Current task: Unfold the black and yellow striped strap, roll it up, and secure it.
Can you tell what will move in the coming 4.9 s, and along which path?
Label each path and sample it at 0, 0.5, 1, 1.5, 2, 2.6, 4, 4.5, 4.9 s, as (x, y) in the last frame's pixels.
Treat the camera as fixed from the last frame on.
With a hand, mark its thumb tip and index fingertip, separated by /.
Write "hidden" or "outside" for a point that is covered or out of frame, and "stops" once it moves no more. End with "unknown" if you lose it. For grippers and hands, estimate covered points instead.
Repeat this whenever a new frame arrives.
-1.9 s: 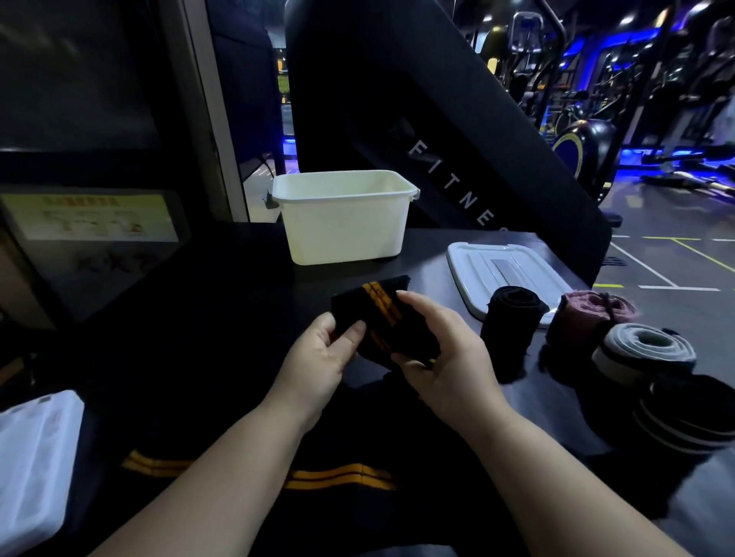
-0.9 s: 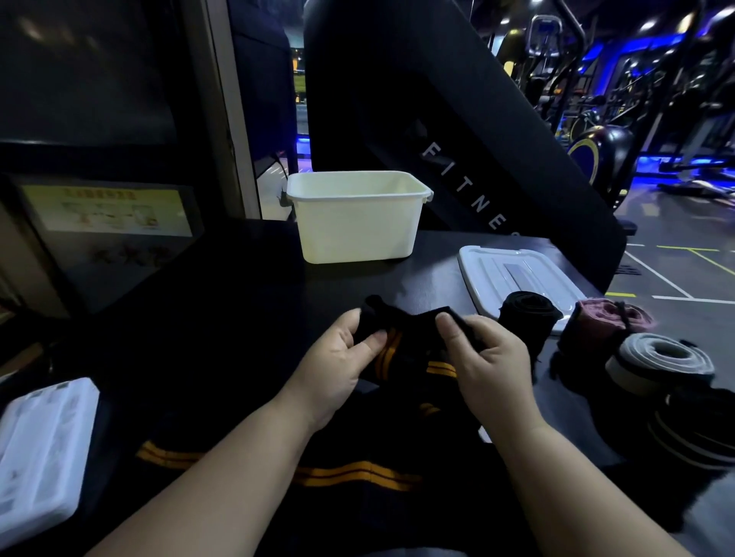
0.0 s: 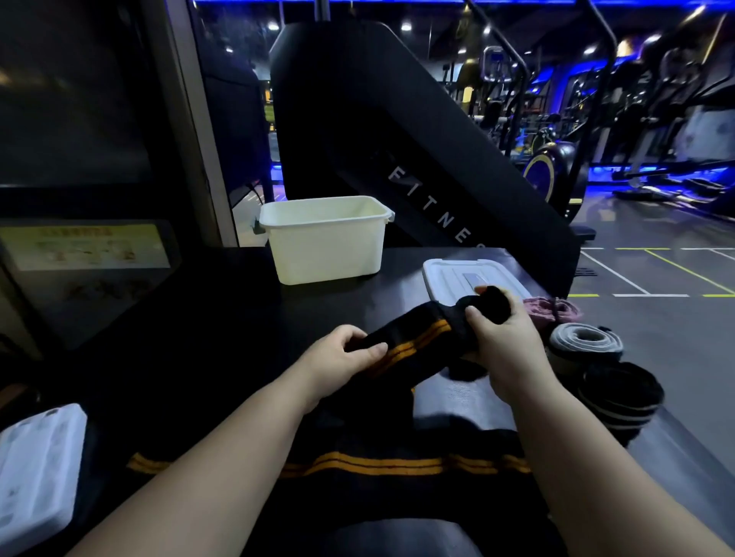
black strap with yellow stripes: (411, 345) (416, 345) (409, 397) (418, 398) (376, 402) (345, 399) (315, 403) stops
left hand: (389, 346)/(377, 341) (393, 327)/(383, 334) (404, 385)/(383, 378) (415, 385)/(394, 376) (362, 384)/(336, 376) (349, 383)/(327, 372) (256, 401)/(257, 388) (248, 401)/(256, 368) (253, 395)/(222, 367)
right hand: (466, 304)/(471, 287) (481, 348)/(492, 339) (491, 388)/(494, 363) (488, 382)/(474, 357) (430, 399)/(439, 376) (357, 397)/(353, 369) (344, 417)/(341, 378) stops

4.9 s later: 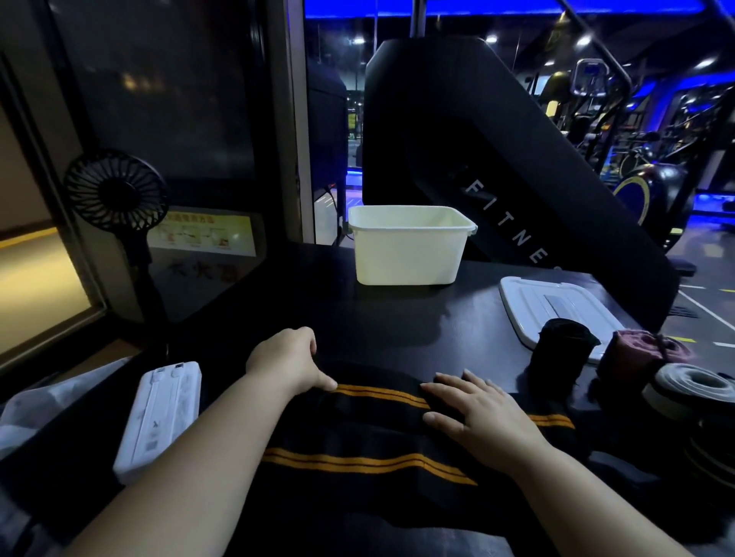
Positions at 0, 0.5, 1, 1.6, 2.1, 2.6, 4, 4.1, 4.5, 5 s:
black strap with yellow stripes: (396, 396) (399, 397) (411, 400) (437, 402) (453, 381) (455, 441) (441, 447) (446, 449) (456, 451) (461, 454)
left hand: (337, 381)/(312, 351) (331, 369)/(303, 338) (397, 403)/(381, 372) (410, 390)/(387, 364) (404, 350)/(401, 343) (398, 405)/(388, 399) (605, 501)/(593, 466) (643, 544)/(593, 469) (652, 552)/(630, 454) (662, 545)/(634, 469)
right hand: (435, 415)/(418, 377) (428, 415)/(418, 378) (434, 414)/(430, 375) (535, 418)/(576, 407) (547, 372)/(566, 369) (553, 424)/(564, 422) (644, 505)/(669, 478) (650, 511)/(666, 467) (655, 505)/(673, 465) (674, 495)/(686, 465)

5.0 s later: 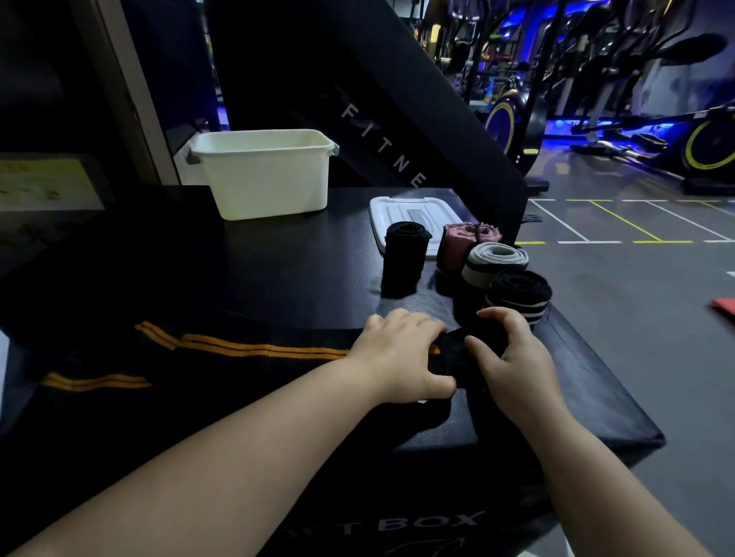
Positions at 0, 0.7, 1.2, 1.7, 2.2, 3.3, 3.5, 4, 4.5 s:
black strap with yellow stripes: (310, 351) (307, 356) (296, 358) (289, 357) (284, 358) (350, 370) (350, 369) (341, 367) (336, 366)
black strap with yellow stripes: (121, 381) (121, 381) (121, 381) (114, 383) (112, 382) (130, 388) (135, 389) (153, 384) (157, 386)
left hand: (456, 376)/(446, 329) (438, 368)/(422, 314) (433, 372)/(417, 322) (408, 357)/(380, 328) (407, 361)/(363, 334) (335, 337)/(320, 350) (333, 337)/(319, 348) (316, 329)/(302, 340) (321, 331)/(305, 341)
right hand: (468, 339)/(476, 315) (468, 341)/(473, 324) (436, 349)/(435, 346) (411, 333)/(428, 332) (399, 334)/(420, 329) (417, 349)/(428, 335) (370, 335)/(371, 326) (365, 342)/(400, 339) (348, 338)/(357, 323)

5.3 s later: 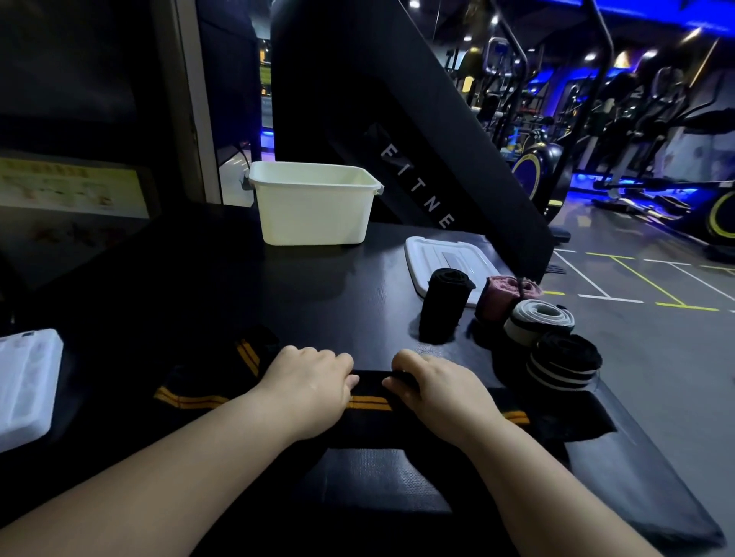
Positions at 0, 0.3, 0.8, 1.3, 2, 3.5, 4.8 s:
black strap with yellow stripes: (373, 403) (373, 410) (367, 406) (370, 401) (326, 400) (331, 397) (373, 367)
black strap with yellow stripes: (201, 401) (198, 402) (187, 403) (177, 407) hidden hidden hidden
left hand: (358, 366)/(340, 374) (353, 375)/(335, 379) (355, 371)/(341, 367) (330, 368)/(315, 369) (286, 369)/(271, 360) (281, 356)/(250, 361) (351, 339)/(344, 315)
right hand: (383, 376)/(400, 372) (385, 384)/(387, 373) (378, 380)/(392, 376) (392, 378)/(408, 375) (334, 385)/(358, 362) (344, 374)/(370, 371) (372, 339)/(386, 350)

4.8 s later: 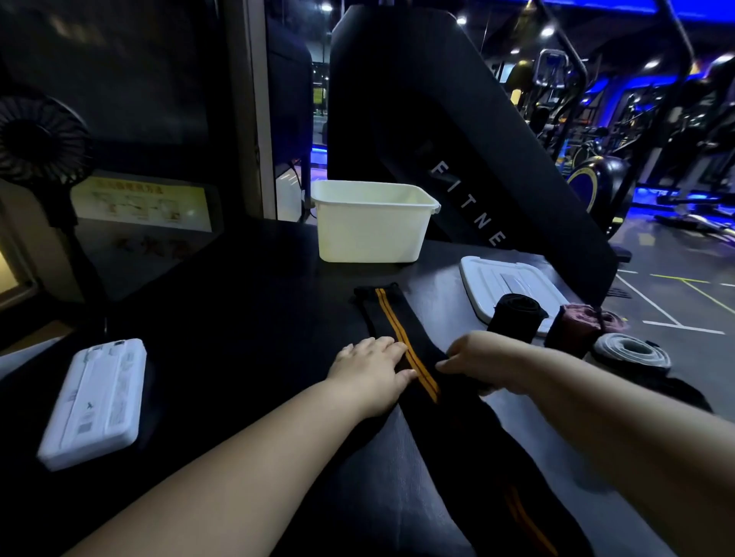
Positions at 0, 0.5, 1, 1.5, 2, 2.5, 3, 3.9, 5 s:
black strap with yellow stripes: (436, 396) (422, 381) (423, 377) (424, 382) (427, 394) (429, 395) (431, 387) (433, 379) (435, 373)
left hand: (414, 365)/(405, 338) (413, 332)/(404, 319) (405, 325)/(404, 306) (409, 355)/(405, 336) (407, 423)/(417, 419) (407, 452)/(427, 455) (411, 513)/(438, 469) (433, 457)/(438, 450) (436, 456)/(430, 463)
right hand: (436, 367)/(452, 380) (430, 327)/(443, 333) (422, 322)/(435, 309) (427, 369)/(425, 346) (461, 462)/(443, 445) (446, 532)/(433, 480) (452, 483)/(460, 497) (446, 477)/(458, 484) (443, 487)/(439, 450)

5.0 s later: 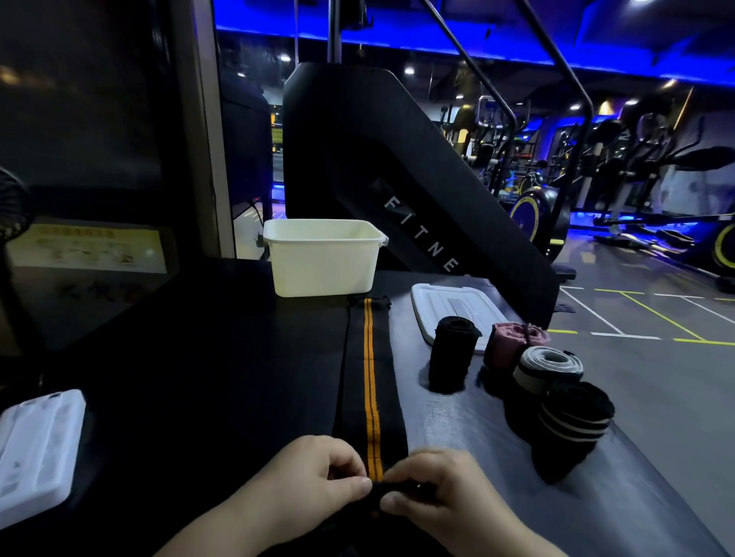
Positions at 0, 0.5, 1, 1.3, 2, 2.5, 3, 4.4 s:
black strap with yellow stripes: hidden hidden (375, 487) (377, 480) (375, 461) (375, 456) (377, 448) (376, 455)
left hand: (374, 476)/(369, 483) (373, 455)/(360, 473) (378, 498)/(384, 463) (372, 479)/(377, 468) (367, 452)/(371, 446) (362, 463)/(371, 440) (365, 437)/(363, 437) (371, 464)/(377, 436)
right hand: (378, 504)/(375, 470) (382, 486)/(380, 469) (379, 474)/(384, 471) (379, 468)/(383, 465) (381, 476)/(373, 444) (382, 488)/(378, 425) (385, 454)/(377, 431) (385, 454)/(383, 441)

